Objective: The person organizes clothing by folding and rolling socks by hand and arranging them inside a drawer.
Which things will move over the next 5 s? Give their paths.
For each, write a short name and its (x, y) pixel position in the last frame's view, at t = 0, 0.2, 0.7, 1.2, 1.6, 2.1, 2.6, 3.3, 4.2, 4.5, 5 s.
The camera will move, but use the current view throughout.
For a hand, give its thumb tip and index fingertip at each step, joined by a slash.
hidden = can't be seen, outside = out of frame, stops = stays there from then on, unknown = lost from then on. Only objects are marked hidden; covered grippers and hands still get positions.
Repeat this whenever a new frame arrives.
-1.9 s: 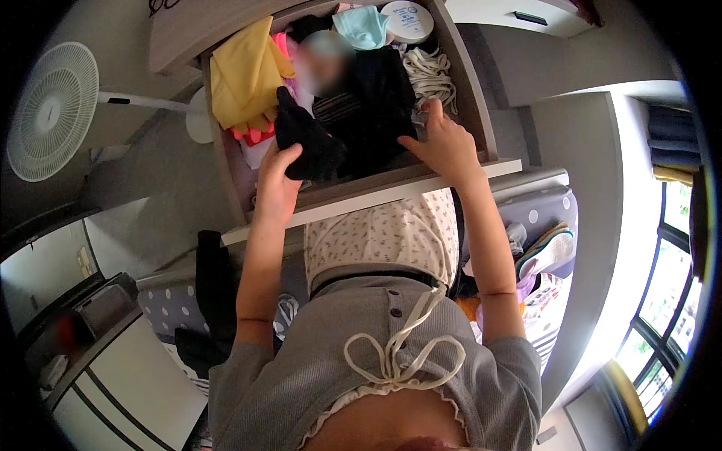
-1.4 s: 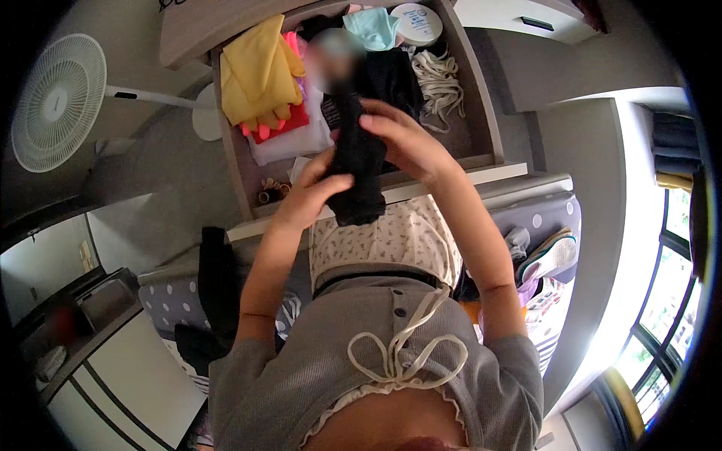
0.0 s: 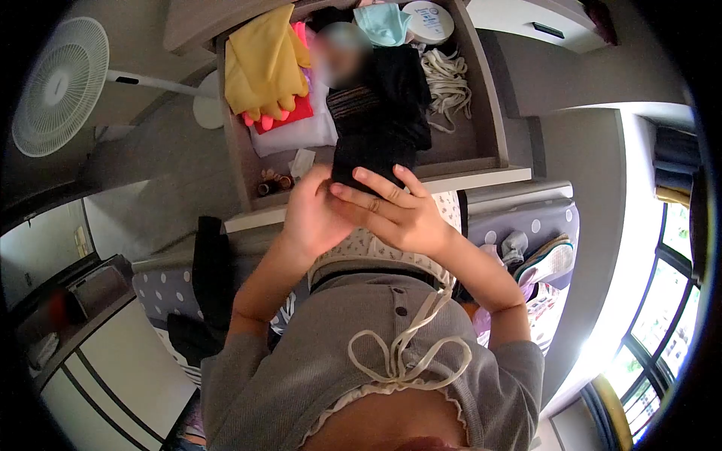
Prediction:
black sock: (372, 158) (356, 165) (335, 146) (372, 155) (385, 148) (390, 208) (378, 209) (317, 115) (349, 177) (373, 164) (424, 176)
black sock: (403, 107) (403, 107) (397, 123) (413, 91) (416, 40) (401, 73) (444, 70) (402, 154) (429, 105) (414, 101) (410, 107)
left hand: (318, 155)/(359, 153) (308, 183)/(344, 166) (322, 146)/(326, 130) (360, 163)/(367, 141) (361, 173)/(373, 113) (367, 239)/(400, 164) (359, 227)/(366, 159) (281, 111)/(328, 86) (304, 166)/(371, 145) (332, 162)/(375, 120) (409, 184)/(414, 145)
right hand: (369, 219)/(350, 207) (352, 231)/(333, 222) (412, 117)/(422, 98) (435, 75)/(427, 64) outside outside (565, 57)/outside (426, 175)/(415, 160) (430, 110)/(447, 78) (413, 97)/(411, 70) (414, 139)/(405, 112)

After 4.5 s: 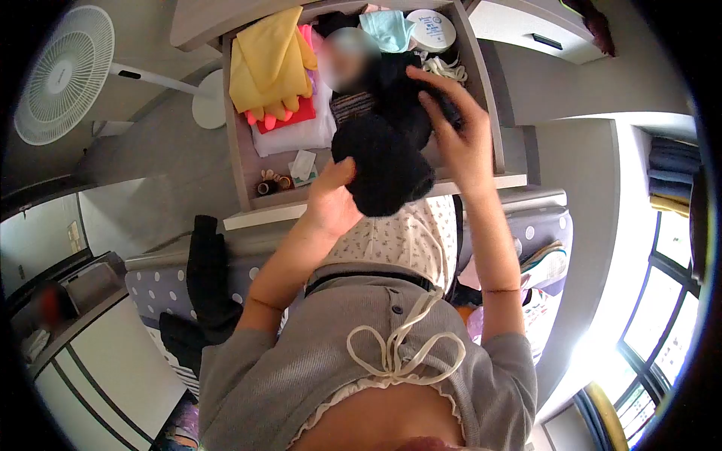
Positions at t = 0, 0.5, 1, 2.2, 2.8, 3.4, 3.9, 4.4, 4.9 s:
black sock: (381, 165) (429, 183) (350, 87) (328, 25) (332, 31) (317, 22) (351, 23) (327, 29) (327, 29)
black sock: (420, 107) (414, 114) (459, 97) (359, 21) (352, 29) (359, 19) (364, 26) stops
navy sock: hidden hidden hidden hidden hidden hidden (501, 308) (514, 312) (461, 297)
navy sock: hidden hidden hidden hidden hidden hidden (481, 308) (486, 307) (446, 292)
left hand: (339, 162)/(380, 124) (412, 186)/(417, 149) (345, 76)/(341, 76) (325, 24)/(304, 26) (331, 42)/(320, 21) (333, 42)/(332, 30) (388, 52)/(395, 36) (409, 104)/(414, 95) (417, 117)/(428, 109)
right hand: (419, 103)/(418, 77) (417, 144)/(409, 117) (479, 94)/(455, 83) (370, 17)/(370, 2) (357, 33)/(356, 13) (349, 53)/(354, 31) (534, 265)/(535, 263) (521, 314)/(525, 307) (450, 301)/(458, 301)

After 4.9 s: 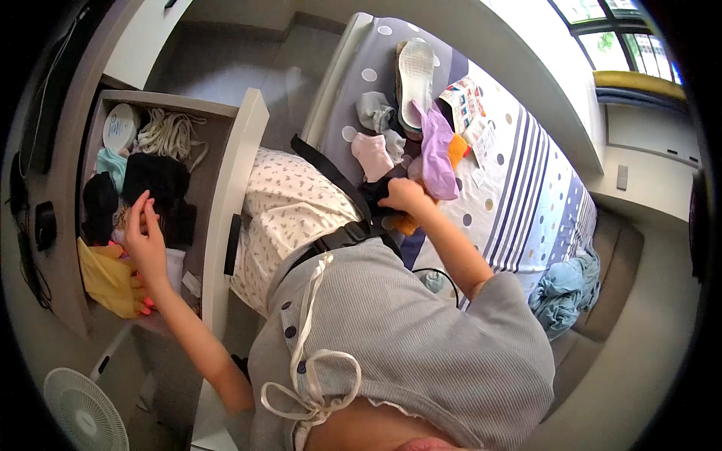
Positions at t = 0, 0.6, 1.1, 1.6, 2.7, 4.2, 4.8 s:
navy sock: (389, 187) (204, 186) (121, 263) (105, 269) (83, 263) (135, 263) (91, 200)
navy sock: (375, 201) (239, 169) (139, 235) (139, 265) (89, 251) (188, 148) (111, 236)
left hand: (147, 207)/(146, 191) (220, 215)/(156, 156) (112, 284)/(100, 279) (98, 286)/(83, 277) (59, 291)/(54, 284) (92, 327)/(92, 324) (121, 268)/(102, 263)
right hand: (385, 202)/(395, 190) (293, 184)/(262, 156) (140, 228)/(124, 201) (102, 260)/(96, 250) (55, 241)/(46, 233) (174, 167)/(167, 159) (73, 192)/(60, 203)

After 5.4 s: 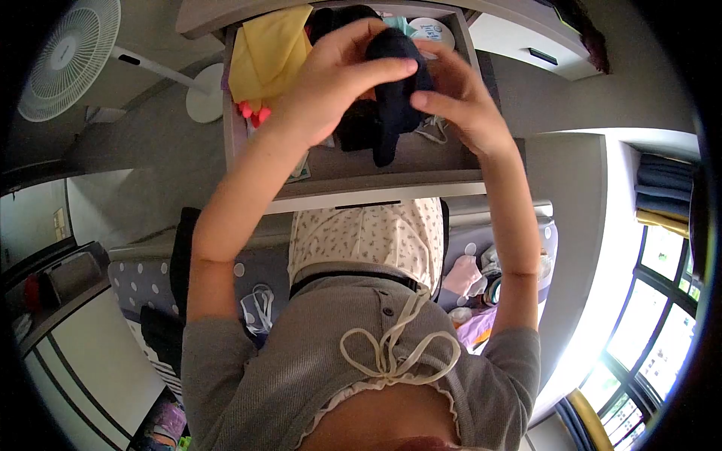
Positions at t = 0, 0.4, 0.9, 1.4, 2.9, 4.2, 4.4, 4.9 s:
navy sock: (394, 85) (396, 54) (315, 88) (419, 140) (365, 81) (446, 144) (463, 199) (427, 174)
navy sock: (397, 87) (396, 86) (396, 86) (396, 86) (400, 103) (494, 162) (516, 208) (460, 183)
left hand: (408, 67)/(407, 46) (398, 27)/outside (219, 25)/outside (335, 147)/(340, 134) (291, 53)/(292, 43) (314, 163)/(332, 146) (335, 241)/(352, 212) (359, 250)/(368, 246)
right hand: (412, 102)/(406, 46) (371, 105)/(419, 48) (401, 131)/(396, 120) (490, 119)/(488, 109) (428, 79)/(441, 74) (546, 137)/(544, 96) (554, 168)/(548, 116) (463, 102)/(450, 73)

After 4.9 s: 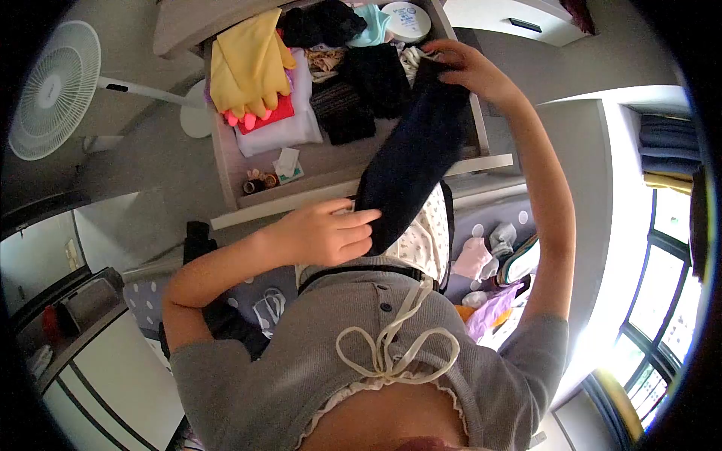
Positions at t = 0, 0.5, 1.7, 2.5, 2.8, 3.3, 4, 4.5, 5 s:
navy sock: (414, 156) (368, 89) (371, 65) (370, 66) (370, 66) (368, 69) (370, 69) (369, 68) (373, 64)
navy sock: (431, 156) (383, 90) (379, 65) (378, 65) (379, 65) (375, 62) (374, 56) (370, 54) (372, 50)
left hand: (353, 242)/(361, 237) (350, 160)/(360, 137) (341, 127)/(344, 113) (346, 117)/(355, 100) (350, 108)/(354, 98) (346, 100)/(350, 77) (353, 87)/(354, 75) (356, 104)/(359, 83) (367, 92)/(366, 71)
right hand: (444, 78)/(425, 51) (355, 28)/(339, 13) (355, 122)/(358, 113) (363, 115)/(364, 107) (372, 117)/(369, 101) (378, 98)/(377, 91) (382, 92)/(380, 82) (386, 92)/(382, 83) (388, 75)/(389, 64)

